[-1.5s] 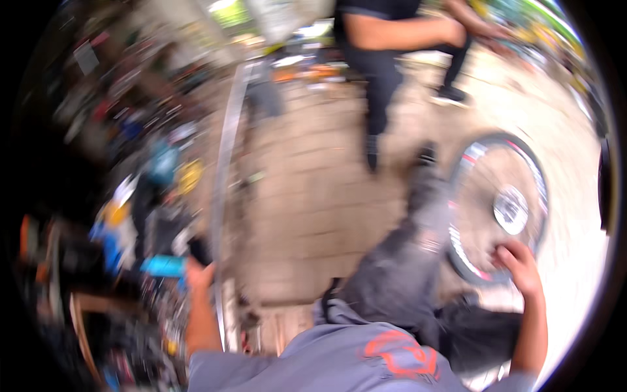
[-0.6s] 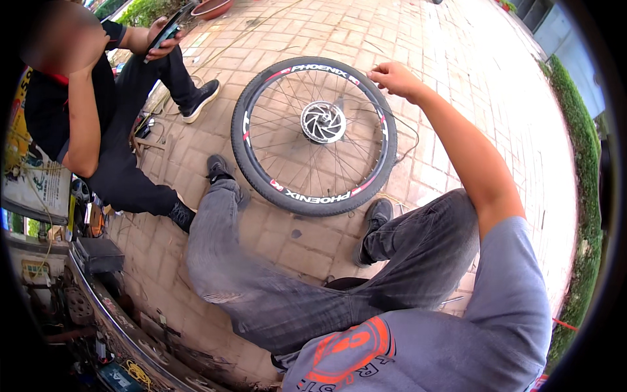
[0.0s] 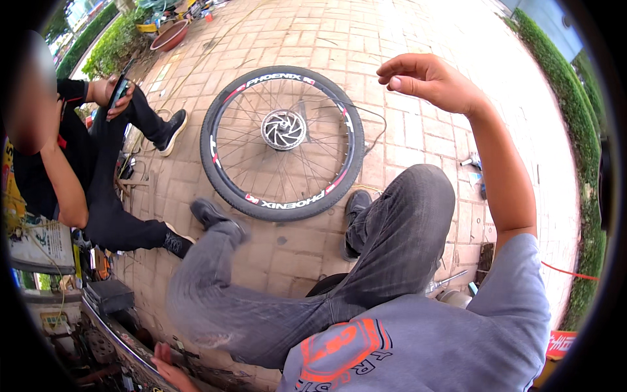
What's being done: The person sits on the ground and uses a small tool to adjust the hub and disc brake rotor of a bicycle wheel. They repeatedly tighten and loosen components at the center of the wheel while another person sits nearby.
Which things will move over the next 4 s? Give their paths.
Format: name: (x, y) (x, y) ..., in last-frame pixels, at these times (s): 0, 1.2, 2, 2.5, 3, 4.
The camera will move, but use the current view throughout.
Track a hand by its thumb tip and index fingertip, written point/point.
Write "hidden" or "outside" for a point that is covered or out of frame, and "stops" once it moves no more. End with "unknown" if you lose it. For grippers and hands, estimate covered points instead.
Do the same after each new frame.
silver L-shaped hex key: hidden (385, 204) (308, 147) (297, 141) stops
left hand: (157, 354)/(154, 346) (208, 179)/(222, 184) (252, 185)/(249, 179) (232, 200)/(217, 200) unknown
right hand: (390, 82)/(381, 73) (385, 211)/(388, 203) (308, 150)/(310, 155) (300, 141)/(301, 146) (296, 141)/(296, 146) (299, 148)/(300, 153)

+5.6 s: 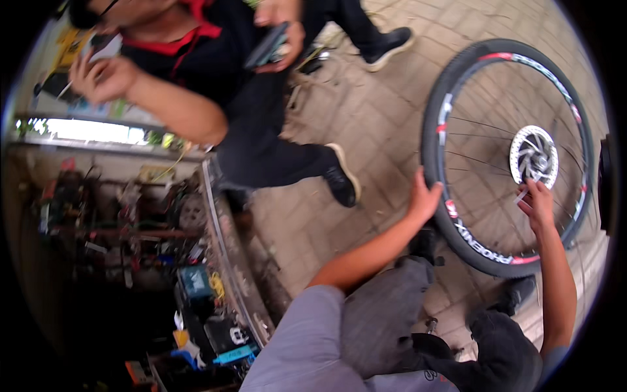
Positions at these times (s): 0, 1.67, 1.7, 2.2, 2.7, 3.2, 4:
Phoenix bicycle wheel with disc brake rotor: (512, 159) (500, 154) stops
silver L-shaped hex key: (524, 194) (495, 178) (495, 178) (521, 169) (506, 175) (491, 177) (507, 161)
left hand: (428, 186)/(411, 171) (409, 187)/(395, 171) (409, 187)/(395, 171) (409, 187)/(395, 172) (401, 175)/(388, 164) (397, 174)/(387, 162) (396, 172)/(385, 162)
right hand: (527, 178)/(522, 181) (506, 165)/(499, 169) (506, 165)/(498, 168) (526, 178)/(527, 173) (506, 170)/(503, 173) (500, 159)/(495, 165) (509, 171)/(510, 171)

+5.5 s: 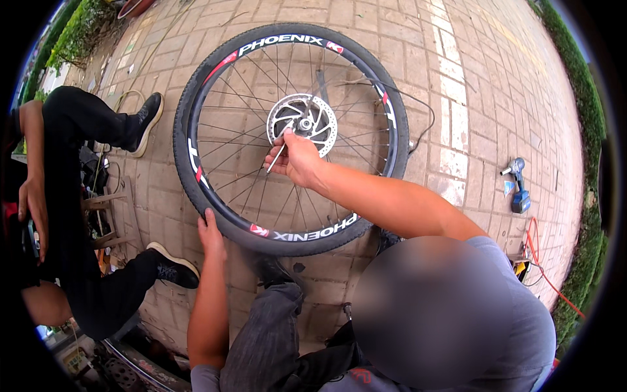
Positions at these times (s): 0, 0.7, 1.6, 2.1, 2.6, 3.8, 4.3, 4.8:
silver L-shaped hex key: (277, 155) (287, 154) (306, 135) (304, 137) (311, 134) (294, 146) (276, 142) (301, 149)
left hand: (205, 210)/(210, 207) (198, 206)/(203, 207) (196, 201)/(202, 204) (198, 197)/(201, 204) (210, 202)/(213, 205) stops
right hand: (288, 132)/(275, 143) (292, 138)/(280, 158) (316, 137)/(322, 143) (311, 144)/(317, 145) (313, 144)/(317, 149) (292, 140)/(289, 149) (283, 130)/(274, 136) (296, 139)/(293, 151)

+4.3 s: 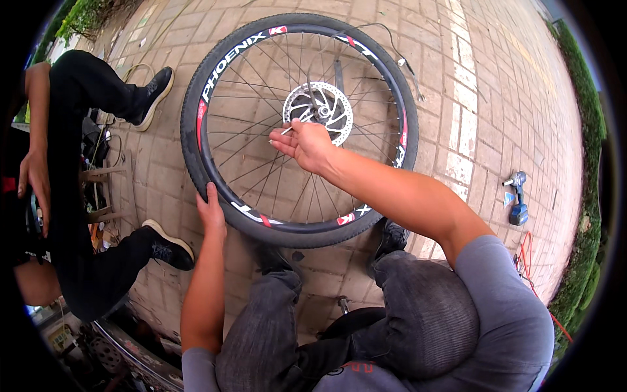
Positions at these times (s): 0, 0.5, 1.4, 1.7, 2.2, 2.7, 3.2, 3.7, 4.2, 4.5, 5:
silver L-shaped hex key: (285, 131) (310, 141) (319, 125) (329, 120) (323, 115) (387, 165) (382, 148) (421, 166) stops
left hand: (208, 183)/(207, 183) (209, 184)/(208, 183) (209, 179)/(208, 181) (208, 179)/(205, 180) (214, 180)/(193, 178) (303, 151)/(298, 144) (312, 116)/(301, 109) (300, 104)/(293, 105) (295, 120)/(291, 119) (300, 112)/(294, 110) (292, 110)/(287, 110)
right hand: (293, 119)/(283, 125) (305, 130)/(301, 142) (316, 120)/(319, 138) (331, 127)/(332, 128) (320, 126)/(319, 129) (386, 170)/(389, 167) (391, 155)/(391, 157) (422, 171)/(429, 164) (390, 203)/(397, 196) (392, 192)/(399, 190) (374, 139)/(372, 136)

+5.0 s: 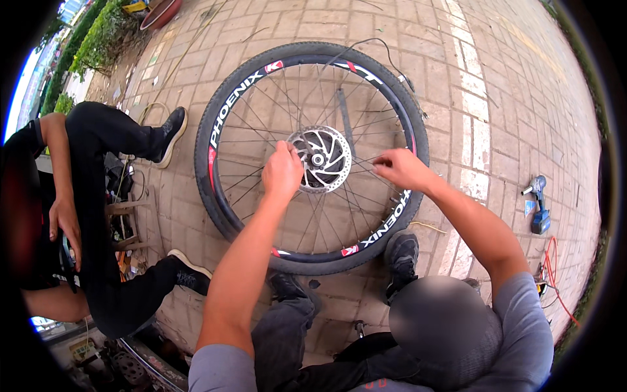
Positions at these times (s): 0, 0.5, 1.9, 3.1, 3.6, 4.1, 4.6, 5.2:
Phoenix bicycle wheel with disc brake rotor: (312, 158) (311, 158) (327, 158) (328, 158) (307, 161) (302, 165) (302, 164) (313, 154)
left hand: (294, 150)/(289, 150) (293, 136)/(286, 136) (331, 165)/(334, 166) (293, 137)/(292, 136) (298, 163)/(297, 157) (288, 193)/(291, 190) (314, 144)/(311, 128) (311, 146)/(305, 134)
right hand: (376, 171)/(375, 166) (310, 136)/(301, 134) (345, 149)/(342, 145) (326, 150)/(321, 145) (332, 148)/(332, 147) (329, 135)/(329, 130) (323, 138)/(320, 133) (312, 138)/(312, 132)

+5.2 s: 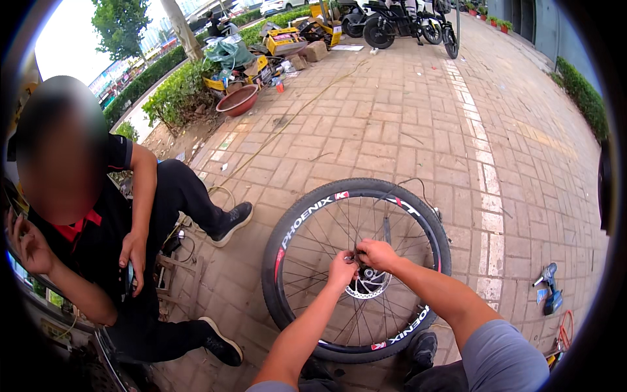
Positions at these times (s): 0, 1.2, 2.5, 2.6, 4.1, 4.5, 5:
left hand: (358, 263)/(354, 253) (344, 256)/(341, 251) (347, 253)/(346, 247) (349, 252)/(347, 245) (354, 252)/(354, 247) (351, 256)/(352, 251) (351, 250)/(346, 242)
right hand: (360, 257)/(360, 253) (361, 251)/(362, 252) (361, 247)/(364, 250) (357, 247)/(361, 250) (352, 240)/(354, 245) stops

